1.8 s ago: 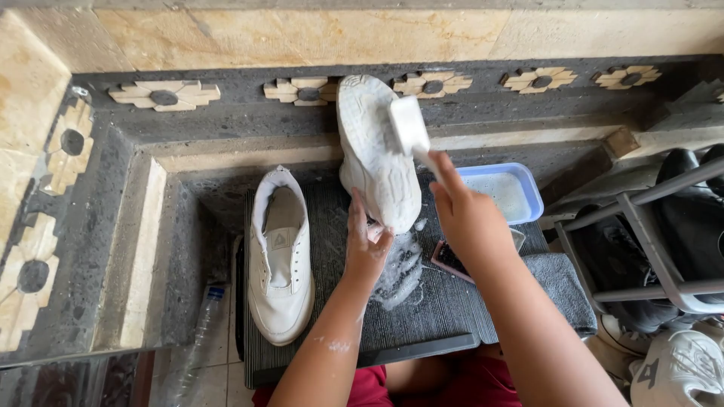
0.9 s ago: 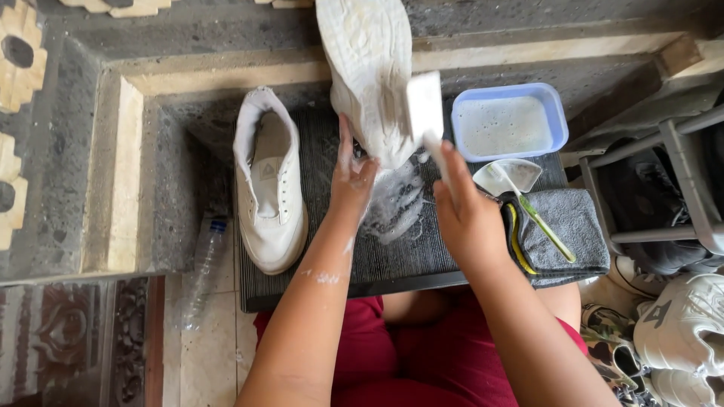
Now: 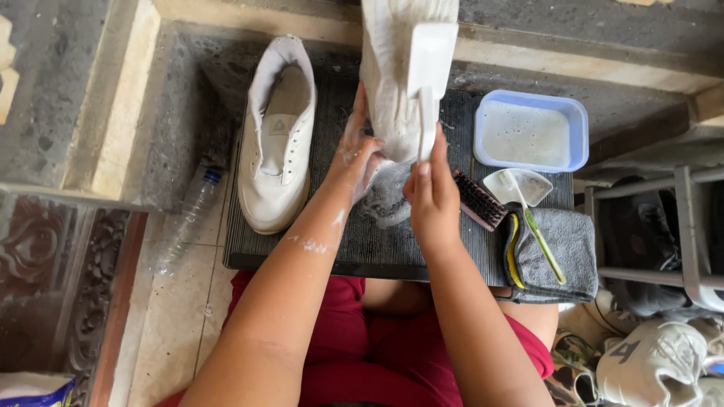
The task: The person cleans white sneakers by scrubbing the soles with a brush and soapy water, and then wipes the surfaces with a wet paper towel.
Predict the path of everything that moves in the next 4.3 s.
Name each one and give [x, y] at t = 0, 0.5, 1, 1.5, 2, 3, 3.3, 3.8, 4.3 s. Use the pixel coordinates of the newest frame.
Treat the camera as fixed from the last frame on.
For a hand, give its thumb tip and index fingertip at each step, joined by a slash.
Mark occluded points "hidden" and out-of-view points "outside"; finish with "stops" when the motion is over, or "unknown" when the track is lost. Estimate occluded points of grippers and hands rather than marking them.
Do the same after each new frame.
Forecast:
white sneaker: [398, 68] [405, 53] [408, 50] [408, 56] [407, 50] [405, 55] [407, 49] [405, 50] [410, 43]
white long-handled scrub brush: [428, 88] [419, 165] [416, 120] [451, 102] [424, 187] [419, 105] [408, 159] [411, 66] [424, 132]
right hand: [427, 167]/[437, 132] [414, 235]/[399, 217] [419, 197]/[402, 220] [452, 175]/[430, 198] [429, 246]/[411, 273] [430, 173]/[413, 202] [417, 223]/[402, 249] [425, 139]/[408, 172] [434, 198]/[411, 222]

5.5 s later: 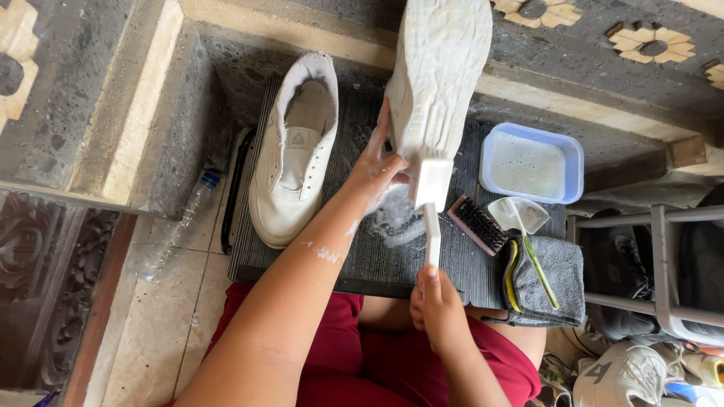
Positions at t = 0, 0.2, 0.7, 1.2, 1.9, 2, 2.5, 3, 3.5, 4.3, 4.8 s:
white sneaker: [438, 77] [439, 80] [438, 78] [438, 79] [429, 68] [428, 69] [430, 68] [439, 67] [443, 69] [469, 85] [523, 132]
white long-handled scrub brush: [431, 206] [453, 164] [436, 197] [472, 39] [479, 25] [477, 66] [462, 72] [467, 93] [486, 134] [456, 187] [427, 207]
left hand: [403, 159]/[383, 102] [413, 164]/[390, 102] [412, 160]/[388, 100] [412, 162]/[390, 100] [406, 158]/[383, 98] [410, 163]/[381, 100] [410, 163]/[383, 100] [408, 163]/[388, 103] [395, 141]/[379, 119] [409, 145]/[417, 137] [397, 169]/[404, 160]
right hand: [432, 265]/[421, 289] [452, 226]/[426, 249] [443, 254]/[422, 276] [485, 114]/[451, 150] [489, 122]/[501, 68] [498, 147]/[502, 90] [467, 161]/[480, 104] [473, 175]/[488, 138] [486, 206]/[514, 176] [463, 255]/[487, 226] [445, 216]/[459, 188]

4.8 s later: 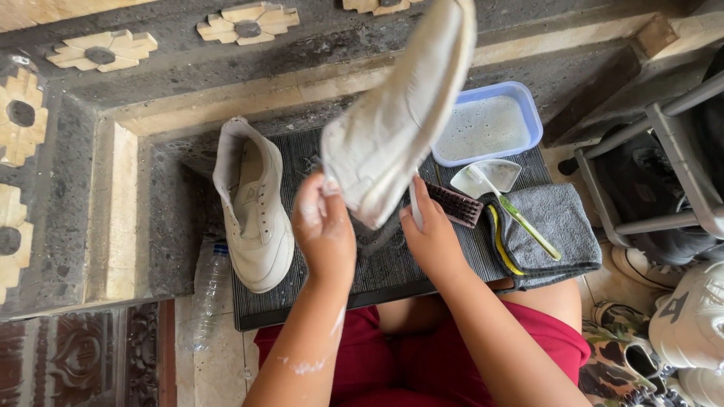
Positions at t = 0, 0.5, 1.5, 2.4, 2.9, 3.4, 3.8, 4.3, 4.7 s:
white sneaker: [398, 119] [333, 96] [333, 72] [333, 85] [335, 90] [339, 102] stops
white long-handled scrub brush: [415, 203] [407, 167] [404, 175] stops
left hand: [325, 191]/[330, 181] [308, 189]/[305, 181] [376, 162]/[355, 147] [344, 182]/[334, 163] [368, 197]/[372, 187] [383, 225]/[392, 218] [366, 209]/[381, 206] [364, 193]/[372, 217] [366, 186]/[380, 208]
right hand: [409, 210]/[417, 178] [412, 231]/[416, 198] [426, 251]/[416, 239] [426, 249]/[417, 239] [422, 249]/[414, 240] [423, 250]/[414, 241] [423, 249]/[415, 240] [418, 252]/[412, 243] [417, 252]/[409, 243]

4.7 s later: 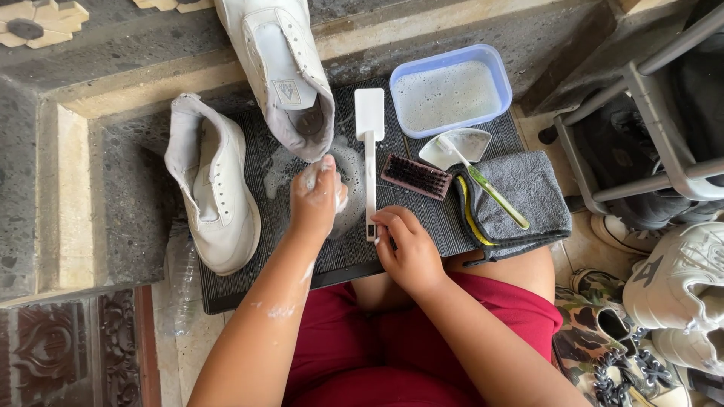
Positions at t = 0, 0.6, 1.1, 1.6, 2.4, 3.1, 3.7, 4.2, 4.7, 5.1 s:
left hand: [326, 161]/[342, 183] [330, 167]/[344, 188] [293, 171]/[302, 180] [324, 178]/[289, 160] [344, 180]/[318, 168] [363, 218]/[371, 183] [337, 204]/[329, 169] [362, 195]/[354, 157] [358, 221]/[351, 181] [359, 186]/[349, 151]

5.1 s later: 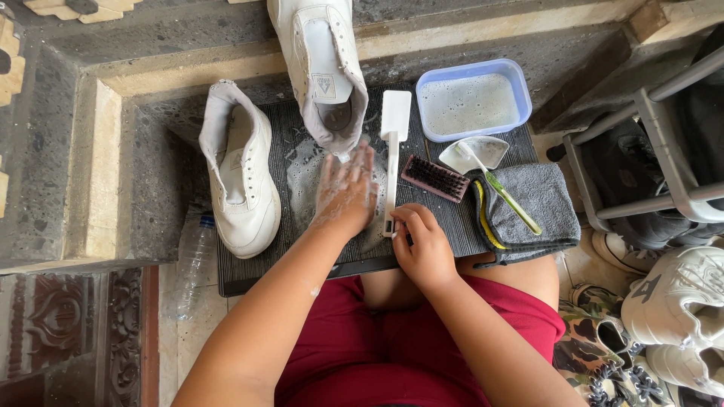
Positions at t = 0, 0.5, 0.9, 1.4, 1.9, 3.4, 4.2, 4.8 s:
left hand: [376, 181]/[369, 147] [367, 205]/[348, 162] [376, 201]/[360, 166] [375, 201]/[356, 166] [374, 202]/[355, 165] [369, 203]/[355, 164] [371, 200]/[356, 167] [383, 205]/[363, 164]

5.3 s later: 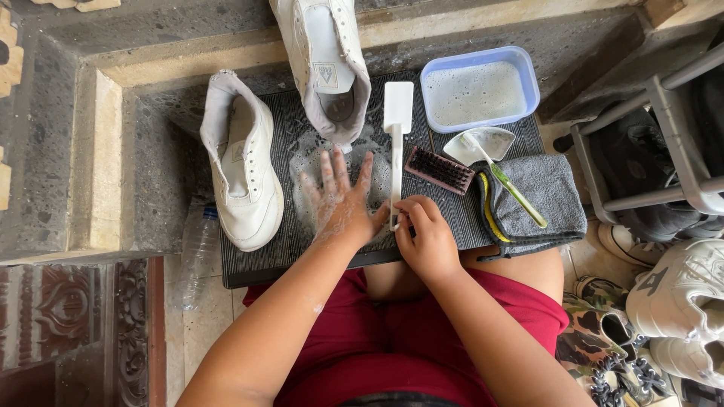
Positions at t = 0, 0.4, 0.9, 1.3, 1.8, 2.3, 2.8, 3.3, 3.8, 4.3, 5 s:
right hand: [405, 214]/[398, 204] [405, 212]/[398, 203] [405, 213]/[398, 204] [405, 213]/[398, 204] [405, 213]/[398, 201] [410, 208]/[405, 188] [428, 210]/[413, 226] [408, 213]/[421, 178] [416, 215]/[433, 180] [434, 205]/[429, 183] [431, 205]/[425, 187]

